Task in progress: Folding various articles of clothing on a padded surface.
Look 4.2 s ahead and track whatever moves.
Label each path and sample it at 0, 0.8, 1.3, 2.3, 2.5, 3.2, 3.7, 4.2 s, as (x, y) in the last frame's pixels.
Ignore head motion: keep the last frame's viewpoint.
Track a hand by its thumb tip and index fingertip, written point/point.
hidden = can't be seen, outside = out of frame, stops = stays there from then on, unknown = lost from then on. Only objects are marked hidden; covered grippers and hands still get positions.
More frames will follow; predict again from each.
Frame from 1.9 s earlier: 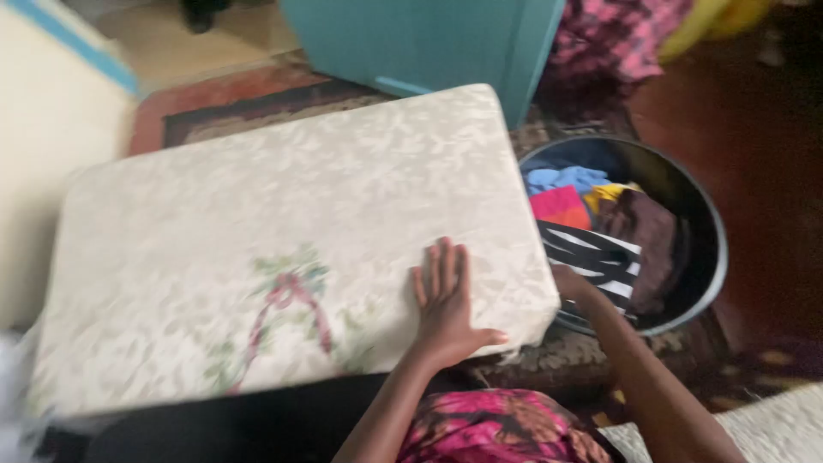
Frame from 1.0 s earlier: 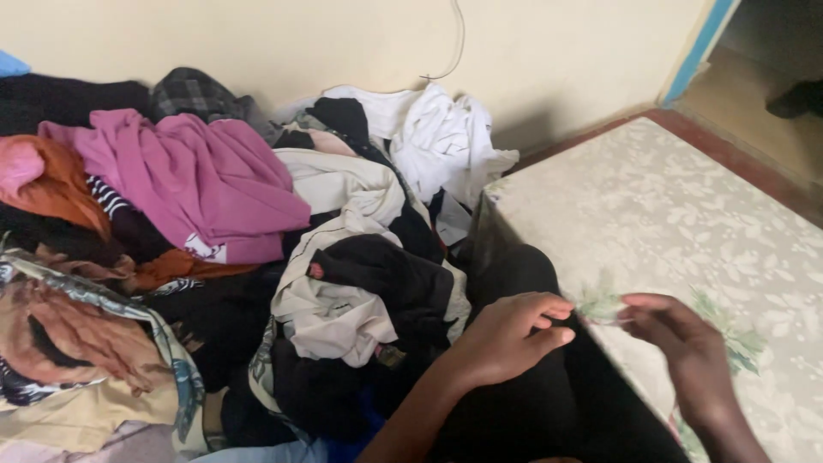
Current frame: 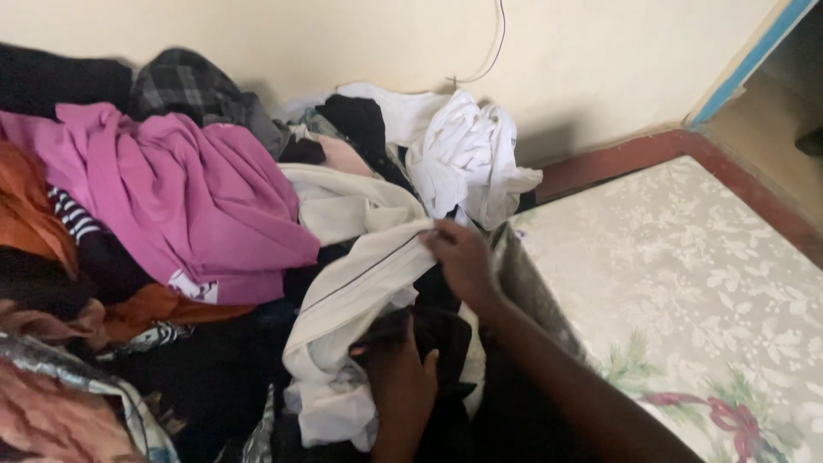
white cloth with black stitched line: (366, 264) outside (739, 408) (774, 428) (774, 433) (807, 450) (791, 441) (795, 444)
black garment: (424, 341) (394, 299) stops
left hand: (435, 350)/(405, 313) (627, 402)/(616, 341) (757, 396)/(788, 358) outside outside outside outside outside
right hand: (424, 237)/(424, 236) outside outside outside outside outside outside outside

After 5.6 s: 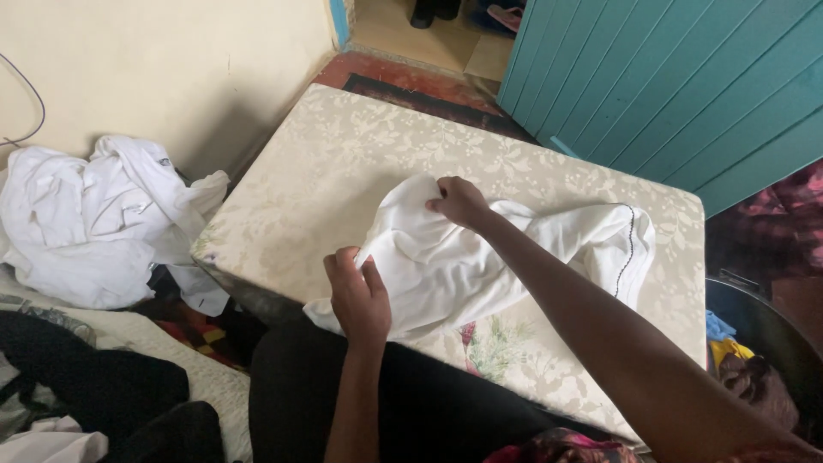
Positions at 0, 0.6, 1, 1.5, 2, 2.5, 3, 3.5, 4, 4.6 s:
white cloth with black stitched line: (469, 264) (547, 258) (574, 266) (494, 223) (507, 241) (502, 257) (537, 297) (494, 266) (510, 195) (569, 279)
left hand: (371, 258)/(361, 252) (570, 198)/(571, 123) (582, 225)/(594, 170) (391, 96)/(408, 99) (335, 97)/(345, 87) (381, 162)/(384, 164) (518, 231)/(500, 221) (500, 178)/(488, 169) (412, 164)/(387, 165) (500, 304)/(479, 292)
right hand: (429, 207)/(437, 197) (564, 158)/(569, 135) (569, 177)/(569, 160) (569, 196)/(581, 194) (642, 220)/(625, 216) (610, 241)/(603, 229) (591, 273)/(576, 268) (566, 242)/(572, 258) (703, 230)/(682, 222) (550, 229)/(553, 209)

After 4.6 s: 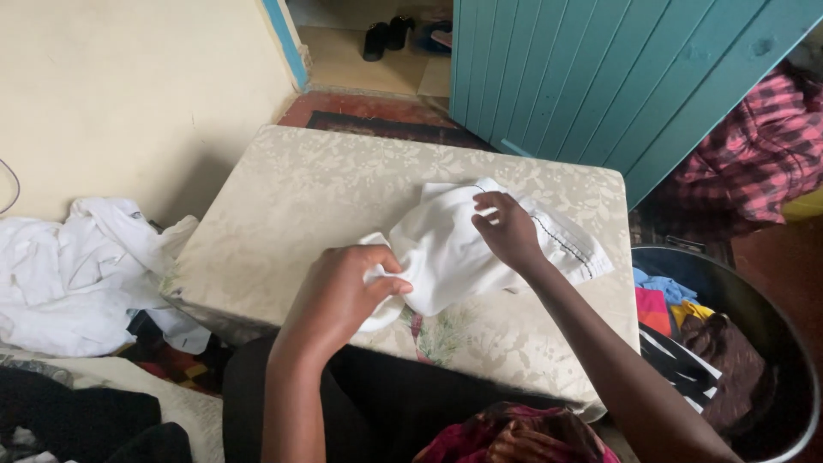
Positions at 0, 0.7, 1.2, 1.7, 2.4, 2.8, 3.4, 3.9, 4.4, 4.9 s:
white cloth with black stitched line: (463, 251) (467, 233) (469, 239) (437, 248) (410, 224) (413, 234) (429, 243) (425, 220) (411, 251) (414, 259)
left hand: (407, 281)/(391, 275) (379, 310)/(375, 319) (389, 328)/(375, 321) (338, 285)/(328, 290) (251, 177)/(237, 187) (246, 190)/(237, 193) (117, 182)/(112, 187) (345, 169)/(330, 147) (450, 260)/(446, 245) (475, 264)/(476, 249)
right hand: (476, 218)/(477, 200) (421, 318)/(428, 313) (425, 263)/(402, 242) (463, 164)/(467, 163) (561, 193)/(565, 180) (571, 219)/(575, 199) (715, 178)/(682, 174) (539, 155)/(534, 166) (475, 250)/(468, 252) (489, 250)/(476, 258)

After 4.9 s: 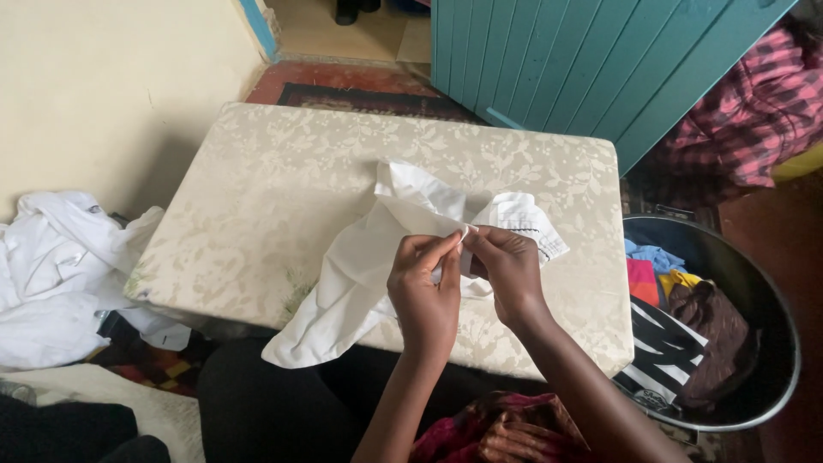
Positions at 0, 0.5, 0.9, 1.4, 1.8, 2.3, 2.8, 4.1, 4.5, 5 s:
white cloth with black stitched line: (392, 244) (392, 246) (393, 245) (450, 267) (486, 245) (396, 188) (321, 93) (437, 236) (447, 240) (443, 243)
left hand: (456, 247)/(457, 231) (464, 248)/(465, 226) (453, 242)/(457, 223) (399, 258)/(412, 250) (400, 236)/(405, 230) (186, 131)/(175, 122) (325, 224)/(306, 216) (521, 302)/(477, 243) (481, 282)/(430, 238) (435, 262)/(377, 237)
right hand: (472, 230)/(460, 238) (484, 230)/(464, 236) (482, 223)/(471, 232) (575, 213)/(562, 219) (673, 154)/(661, 165) outside unknown

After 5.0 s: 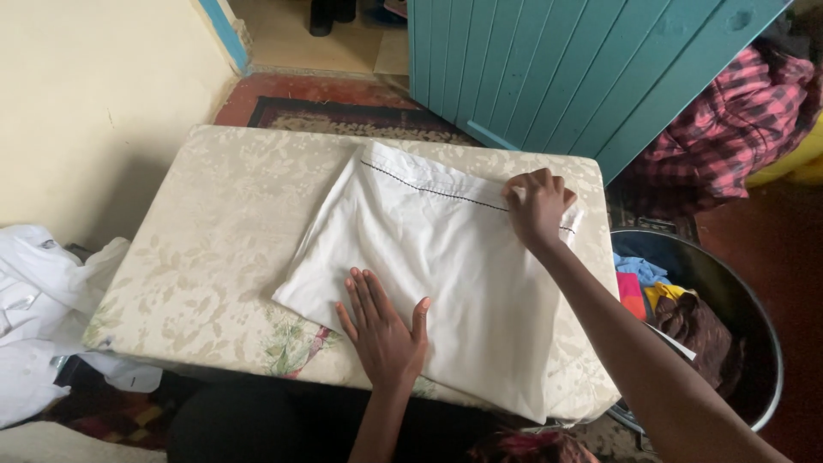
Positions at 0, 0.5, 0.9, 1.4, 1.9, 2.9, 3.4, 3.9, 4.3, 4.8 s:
white cloth with black stitched line: (431, 270) (432, 268) (437, 267) (413, 262) (430, 262) stops
left hand: (424, 297)/(362, 272) (391, 291)/(352, 274) (304, 284)/(289, 264) (283, 282)/(277, 286) (319, 268)/(292, 248) (379, 272)/(343, 245) (395, 285)/(332, 263) (464, 312)/(405, 269) (535, 362)/(492, 292) (519, 408)/(527, 339)
right hand: (510, 194)/(511, 190) (450, 177)/(453, 167) (379, 147)/(380, 129) (358, 132)/(366, 134) (334, 205)/(326, 175) (375, 246)/(366, 210) (416, 225)/(418, 189) (476, 217)/(490, 180) (492, 231)/(516, 193) (587, 252)/(602, 232)

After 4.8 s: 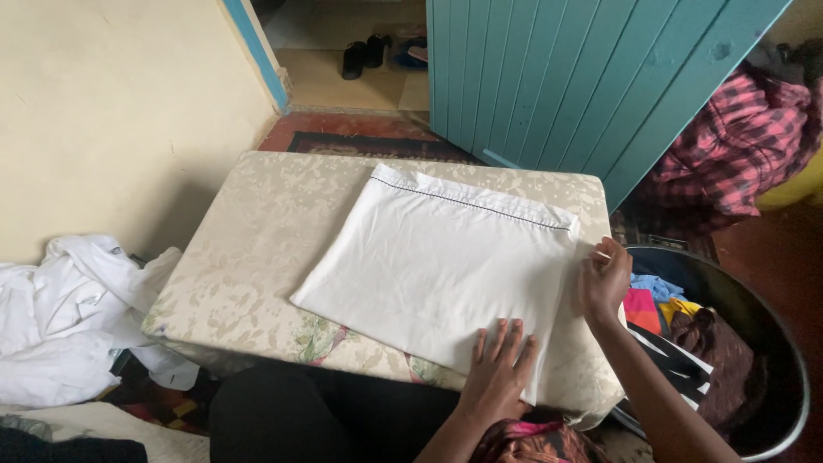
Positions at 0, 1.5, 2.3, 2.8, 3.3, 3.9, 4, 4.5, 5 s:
white cloth with black stitched line: (444, 270) (435, 258) (385, 256) (389, 249) (391, 249) (420, 245) (439, 247) (475, 270) (485, 266)
left hand: (531, 406)/(536, 339) (463, 302)/(470, 293) (299, 299)/(310, 290) (323, 296)/(292, 287) (323, 286)/(309, 285) (431, 325)/(426, 322) (448, 330)/(442, 324) (403, 321)/(394, 339) (379, 293)/(372, 294)
right hand: (592, 260)/(605, 241) (555, 212)/(576, 197) (377, 175)/(394, 153) (450, 195)/(467, 192) (448, 207)/(449, 217) (493, 192)/(502, 192) (516, 195)/(522, 194) (551, 235)/(563, 216) (448, 229)/(447, 223)

